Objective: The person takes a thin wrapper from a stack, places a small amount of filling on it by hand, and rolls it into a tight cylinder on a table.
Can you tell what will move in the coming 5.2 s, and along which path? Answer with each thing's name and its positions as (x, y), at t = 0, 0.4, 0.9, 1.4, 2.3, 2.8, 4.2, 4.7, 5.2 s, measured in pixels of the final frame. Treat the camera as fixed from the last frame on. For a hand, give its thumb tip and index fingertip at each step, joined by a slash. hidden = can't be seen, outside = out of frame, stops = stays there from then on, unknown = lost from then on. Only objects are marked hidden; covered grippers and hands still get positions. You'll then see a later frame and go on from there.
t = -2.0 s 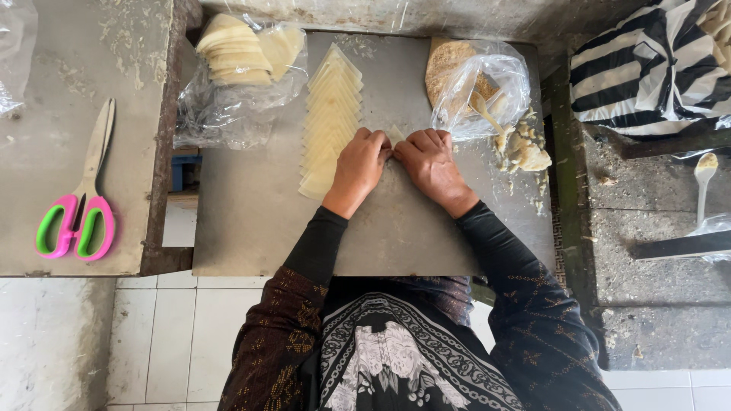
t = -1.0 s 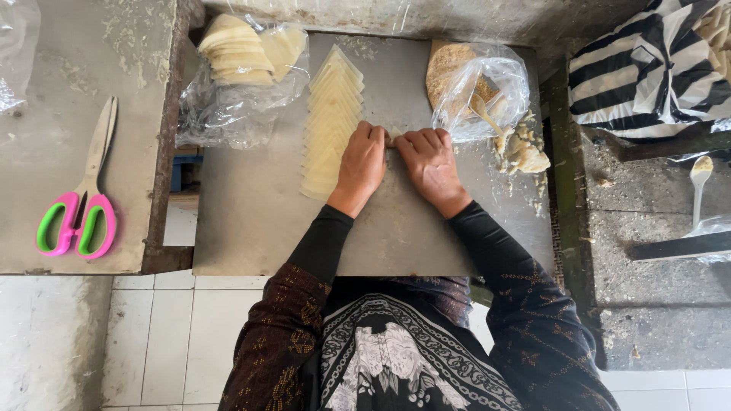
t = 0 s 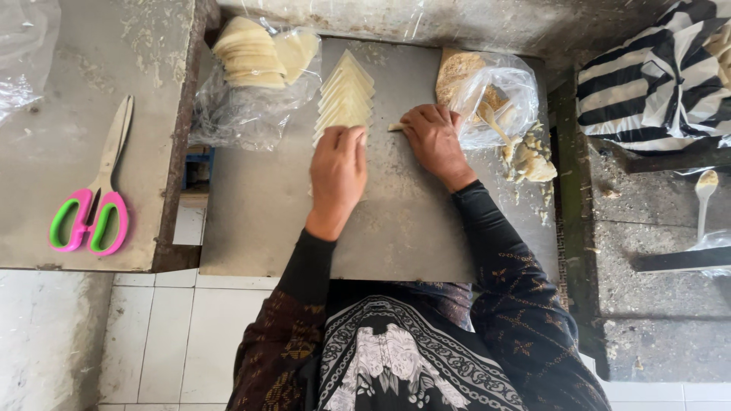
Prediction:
small plastic spoon: (491, 119) (491, 119) (491, 119) (491, 119) (491, 119) (488, 115) (492, 112) (500, 128) (418, 151)
thin pastry wrapper: hidden (338, 185) (338, 185) (339, 180) (403, 136) (408, 147) stops
left hand: (363, 139)/(362, 130) (310, 198)/(299, 188) (314, 193)/(305, 193) (339, 181)/(331, 172) (390, 135)/(380, 129) (390, 152)/(389, 139) (386, 152)/(384, 140) (382, 150)/(380, 140) (380, 150)/(378, 140)
right hand: (406, 130)/(404, 119) (550, 100)/(545, 93) (580, 109)/(583, 104) (345, 194)/(346, 176) (405, 162)/(399, 151) (492, 127)/(506, 120) (494, 122)/(494, 127) (516, 144)/(512, 146) (436, 153)/(437, 151)

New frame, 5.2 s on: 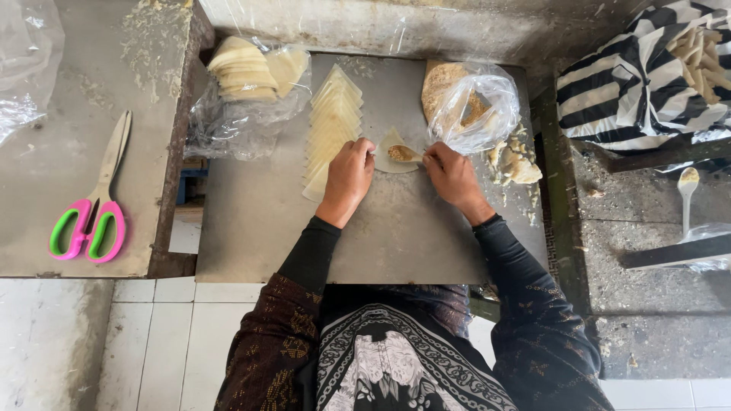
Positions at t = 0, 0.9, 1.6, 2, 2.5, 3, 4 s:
small plastic spoon: (409, 155) (406, 154) (470, 131) (485, 122) (486, 130) stops
left hand: (372, 155)/(370, 146) (373, 156)/(371, 150) (375, 152)/(373, 149) (372, 153)/(373, 147) (377, 156)/(380, 147) (379, 160)/(382, 148) (387, 171)/(386, 158)
right hand: (426, 157)/(427, 155) (430, 158)/(427, 154) (492, 142)/(490, 145) (490, 133)/(502, 117) (419, 168)/(414, 160) (401, 164)/(395, 157) (400, 169)/(396, 157)

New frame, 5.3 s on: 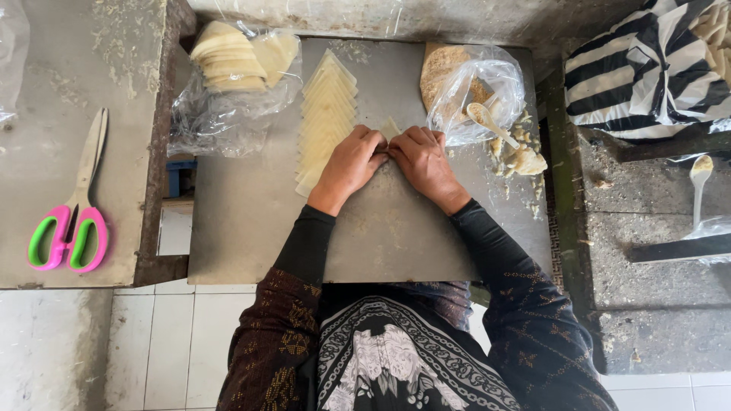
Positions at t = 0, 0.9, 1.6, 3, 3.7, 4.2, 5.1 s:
thin pastry wrapper: (388, 137) (387, 135) (388, 134) (389, 139) (395, 126) (411, 128) hidden
left hand: (383, 156)/(379, 146) (379, 137)/(378, 135) (380, 136)/(374, 132) (380, 141)/(380, 136) (370, 133)/(384, 120) (386, 127)/(387, 107) (313, 192)/(302, 191)
right hand: (393, 152)/(393, 145) (392, 150)/(393, 140) (396, 144)/(396, 140) (405, 157)/(398, 136) (414, 134)/(400, 105) (419, 135)/(423, 127) (409, 171)/(411, 153)

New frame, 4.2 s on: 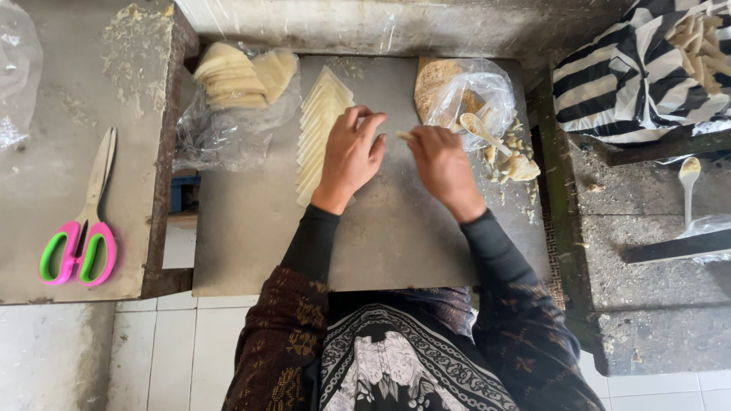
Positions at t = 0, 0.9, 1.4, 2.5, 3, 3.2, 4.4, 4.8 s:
small plastic spoon: (480, 129) (480, 129) (480, 129) (473, 105) (478, 125) (476, 125) (478, 122) (475, 134)
thin pastry wrapper: hidden (329, 186) (356, 164) (391, 150) stops
left hand: (381, 135)/(381, 116) (311, 199)/(300, 199) (339, 168)/(334, 170) (375, 154)/(366, 145) (373, 152)/(367, 146) (372, 153)/(367, 146) stops
right hand: (413, 143)/(417, 135) (404, 177)/(406, 160) (365, 163)/(367, 160) (470, 116)/(468, 126) (491, 143)/(498, 139) (492, 138)/(497, 134) (489, 132)/(487, 134) (499, 148)/(496, 148)

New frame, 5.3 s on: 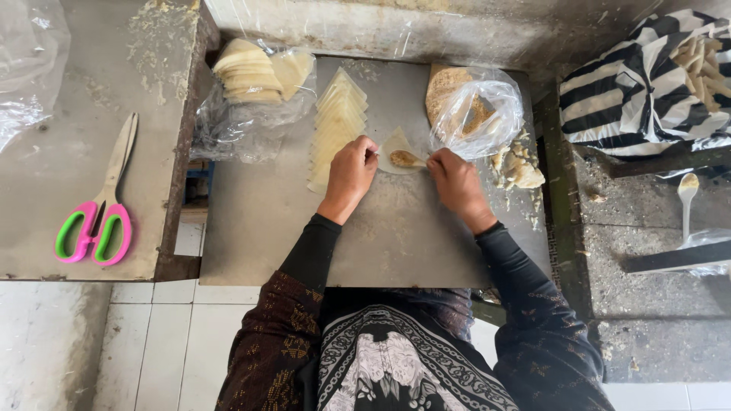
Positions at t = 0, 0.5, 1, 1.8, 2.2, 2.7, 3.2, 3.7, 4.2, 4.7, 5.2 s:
small plastic spoon: (411, 160) (404, 157) (494, 131) (484, 131) stops
left hand: (377, 155)/(372, 149) (376, 154)/(373, 149) (376, 154)/(373, 150) (384, 156)/(385, 143) (386, 157)/(386, 148) (385, 159)/(388, 154) (390, 173)/(389, 156) (390, 169)/(389, 163) stops
right hand: (432, 162)/(433, 159) (430, 168)/(422, 154) (513, 148)/(512, 151) (421, 168)/(412, 159) (412, 164)/(402, 154) (402, 165)/(399, 158) (406, 167)/(400, 156) (403, 167)/(400, 161) (406, 168)/(405, 160) (399, 173)/(400, 164) (400, 168)/(401, 159)

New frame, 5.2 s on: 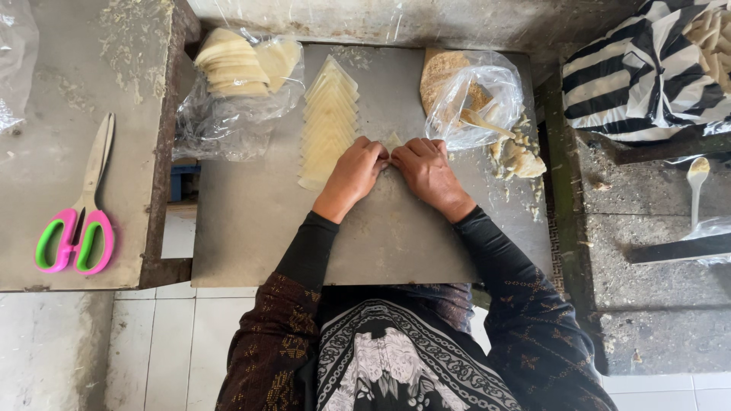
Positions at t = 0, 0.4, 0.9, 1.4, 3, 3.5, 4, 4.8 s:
thin pastry wrapper: hidden hidden hidden hidden (331, 171) (327, 173) (359, 156) (405, 109)
left hand: (386, 161)/(381, 156) (384, 153)/(381, 148) (383, 147)/(380, 142) (383, 158)/(383, 154) (306, 181)/(301, 170) (309, 176)/(296, 157) (311, 176)/(305, 161) (318, 170)/(318, 163)
right hand: (394, 163)/(395, 154) (395, 157)/(396, 150) (399, 153)/(397, 145) (406, 164)/(399, 152) outside (340, 207)/(341, 177) (359, 164)/(362, 150) (413, 105)/(412, 103)

